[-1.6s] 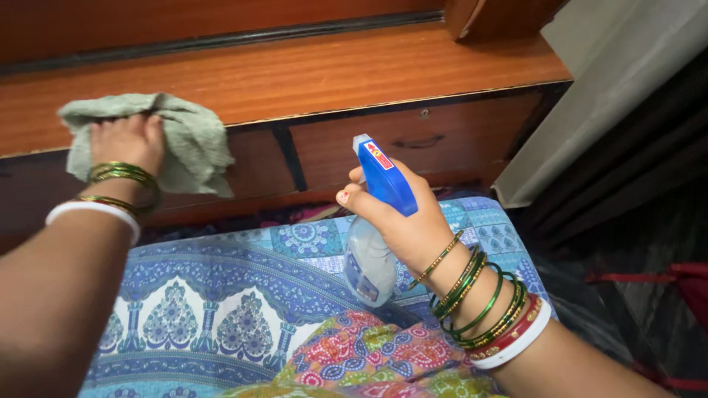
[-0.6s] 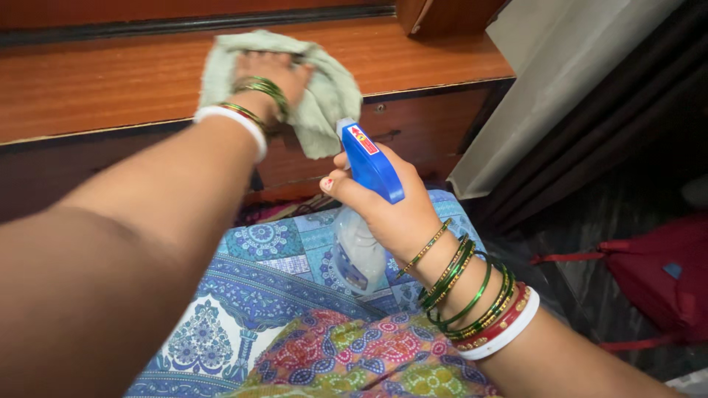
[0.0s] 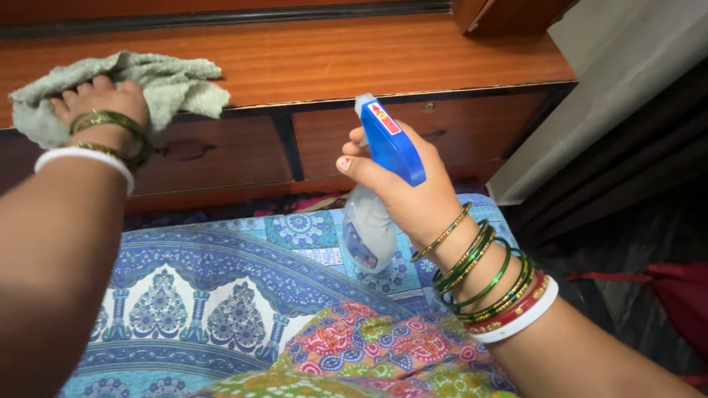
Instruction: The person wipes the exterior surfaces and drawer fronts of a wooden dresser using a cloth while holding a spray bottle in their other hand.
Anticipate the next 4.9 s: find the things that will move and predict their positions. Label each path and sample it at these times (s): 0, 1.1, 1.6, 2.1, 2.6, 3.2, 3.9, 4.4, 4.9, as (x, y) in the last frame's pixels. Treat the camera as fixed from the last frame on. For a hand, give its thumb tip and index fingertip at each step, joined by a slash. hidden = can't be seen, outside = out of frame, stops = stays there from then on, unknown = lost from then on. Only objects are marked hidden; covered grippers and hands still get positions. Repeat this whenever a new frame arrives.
light green cloth: (127, 80) (399, 63) (354, 58) (137, 58) (160, 81) (260, 95) (244, 149) (263, 128) (281, 135)
clear spray bottle with blue trigger head: (378, 188) (425, 196) (429, 180) (393, 190) (406, 211) (400, 208) (403, 210) (394, 212) (381, 212)
left hand: (125, 84)/(101, 81) (448, 97)/(440, 70) (366, 55)/(343, 38) (147, 62)/(101, 60) (194, 95)/(149, 115) (310, 90)/(261, 135) (291, 162)/(297, 177) (262, 127)/(264, 134) (288, 135)/(281, 131)
right hand: (348, 166)/(355, 141) (399, 165)/(408, 140) (404, 150)/(416, 121) (364, 161)/(376, 133) (375, 186)/(384, 158) (371, 182)/(380, 156) (373, 185)/(382, 162) (364, 189)/(372, 165) (354, 190)/(361, 166)

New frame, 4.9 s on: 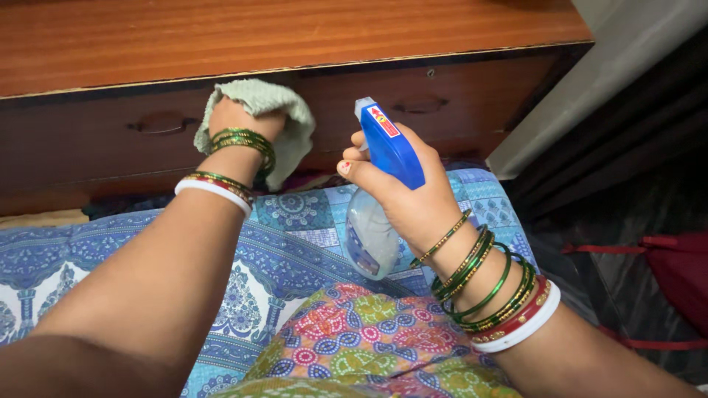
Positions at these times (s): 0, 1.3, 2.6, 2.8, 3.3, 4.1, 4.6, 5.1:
light green cloth: (265, 108) (245, 130) (207, 153) (205, 165) (232, 143) (397, 85) (427, 84) (390, 110)
clear spray bottle with blue trigger head: (379, 191) (393, 197) (381, 208) (394, 203) (413, 210) (500, 210) (505, 216) (484, 206)
left hand: (273, 109)/(265, 105) (239, 121)/(236, 115) (175, 122)/(173, 134) (153, 118)/(152, 133) (178, 105)/(188, 122) (410, 111)/(403, 108) (425, 123)/(423, 115) (391, 138)/(387, 127)
right hand: (348, 168)/(355, 141) (359, 174)/(368, 144) (344, 183)/(352, 153) (359, 179)/(366, 149) (379, 182)/(385, 153) (472, 180)/(479, 151) (478, 184)/(485, 156) (458, 176)/(464, 147)

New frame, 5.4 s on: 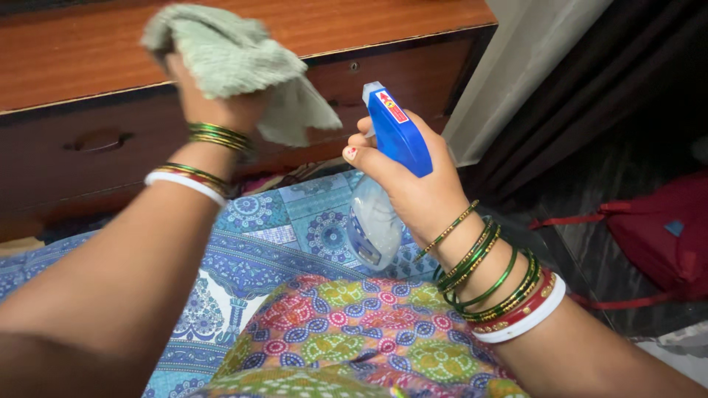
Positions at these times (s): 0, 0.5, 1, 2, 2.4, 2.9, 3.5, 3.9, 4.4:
light green cloth: (238, 64) (293, 36) (309, 39) (108, 71) (115, 85) (89, 93) (81, 92) (207, 59) (82, 84)
clear spray bottle with blue trigger head: (384, 180) (386, 188) (408, 180) (355, 144) (337, 50) outside outside outside outside
left hand: (272, 79)/(261, 56) (335, 68)/(331, 40) (347, 51)/(341, 39) (144, 60)/(124, 46) (151, 71)/(131, 61) (124, 75)/(110, 69) (131, 80)/(121, 82) (255, 63)/(243, 51) (123, 60)/(103, 69)
right hand: (355, 154)/(364, 127) (353, 163)/(361, 137) (377, 150)/(384, 126) (318, 116)/(325, 90) (287, 15)/outside outside outside outside outside

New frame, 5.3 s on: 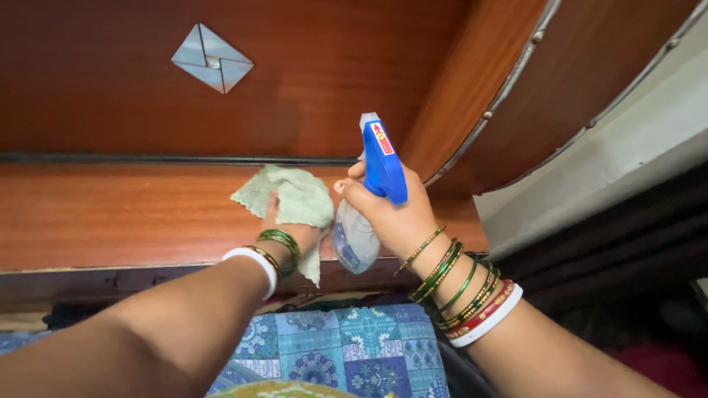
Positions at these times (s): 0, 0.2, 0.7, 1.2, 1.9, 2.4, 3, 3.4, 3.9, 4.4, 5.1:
light green cloth: (290, 199) (238, 196) (92, 216) (117, 232) (334, 187) (366, 183) (245, 212) (259, 208) (362, 213) (384, 221) (421, 225)
clear spray bottle with blue trigger head: (368, 199) (361, 196) (308, 212) (387, 198) (461, 221) (459, 222) (448, 222) (462, 233) (515, 227) (529, 230) (560, 219)
left hand: (321, 219)/(320, 192) (269, 204)/(263, 186) (140, 202)/(115, 189) (166, 219)/(138, 213) (365, 210)/(354, 187) (399, 221)/(395, 210) (286, 220)/(272, 200) (300, 220)/(284, 206) (397, 238)/(389, 216) (422, 246)/(410, 221) (445, 260)/(442, 235)
right hand: (340, 186)/(354, 178) (331, 186)/(343, 176) (281, 209)/(286, 191) (367, 187)/(368, 187) (442, 206)/(453, 204) (441, 214)/(450, 212) (428, 217)/(434, 209) (443, 230)/(449, 214) (500, 218)/(502, 212) (512, 225)/(512, 211) (542, 209)/(544, 201)

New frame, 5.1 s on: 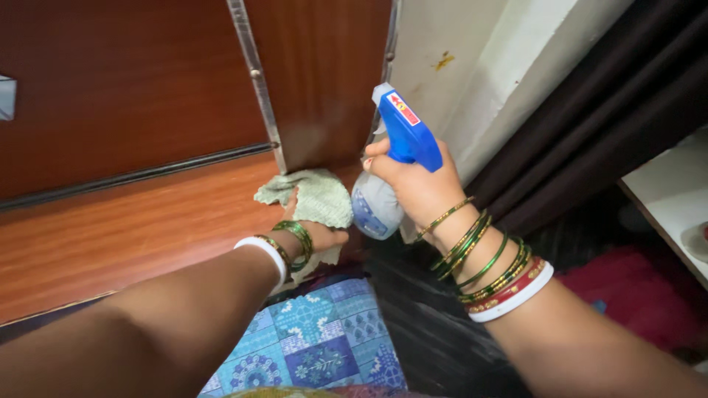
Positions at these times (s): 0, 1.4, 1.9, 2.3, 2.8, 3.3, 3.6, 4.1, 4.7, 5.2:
light green cloth: (313, 203) (216, 226) (240, 231) (209, 92) (243, 21) (230, 60) (262, 139) (225, 18) (263, 120) (271, 141)
clear spray bottle with blue trigger head: (391, 168) (373, 182) (362, 185) (359, 188) (360, 188) (359, 188) (360, 189) (357, 188) (358, 185) (350, 185)
left hand: (342, 233)/(342, 208) (190, 218)/(222, 207) (226, 242)/(231, 226) (153, 69)/(182, 54) outside (249, 28)/(236, 22) (275, 116)/(262, 119) outside (247, 70)/(271, 81) (251, 85)/(275, 96)
right hand: (369, 162)/(371, 153) (352, 177)/(356, 160) (342, 173)/(350, 144) (335, 176)/(345, 152) (336, 176)/(345, 154) (340, 177)/(347, 155) (340, 177)/(346, 157) (334, 175)/(341, 154) (335, 178)/(343, 158) (328, 181)/(336, 156)

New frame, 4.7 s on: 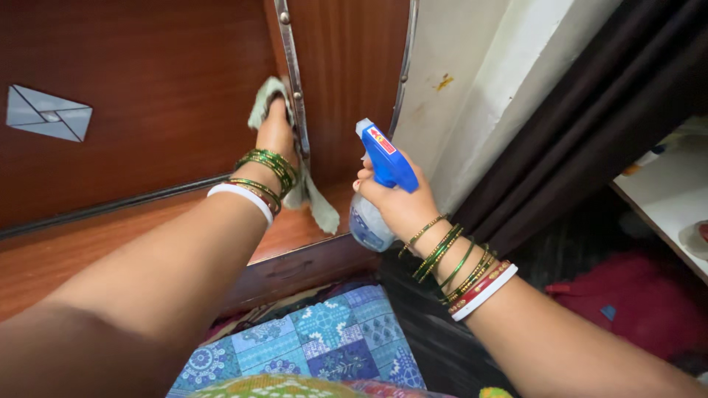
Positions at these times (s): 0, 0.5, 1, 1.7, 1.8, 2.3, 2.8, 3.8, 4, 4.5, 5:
light green cloth: (290, 138) (298, 156) (286, 149) (67, 224) (55, 206) (235, 231) (85, 288) (148, 285) (147, 288) (92, 304) (64, 321)
clear spray bottle with blue trigger head: (378, 188) (372, 188) (358, 186) (325, 218) (314, 235) (310, 240) (275, 258) (246, 282) (245, 294) (222, 291) (205, 313)
left hand: (278, 96)/(297, 105) (282, 109)/(300, 117) (290, 138)/(293, 143) outside/(36, 170) (29, 184)/(75, 175) (263, 243)/(248, 217) (126, 280)/(78, 272) (168, 271)/(178, 278) (160, 274)/(171, 272) (51, 293)/(64, 297) (11, 316)/(62, 322)
right hand: (359, 182)/(365, 165) (353, 185)/(359, 164) (335, 180)/(341, 161) (300, 206)/(308, 193) (289, 220)/(296, 204) (281, 233)/(287, 220) (245, 253)/(251, 239) (218, 280)/(223, 264) (217, 290)/(222, 276) (192, 294)/(196, 278) (177, 316)/(184, 301)

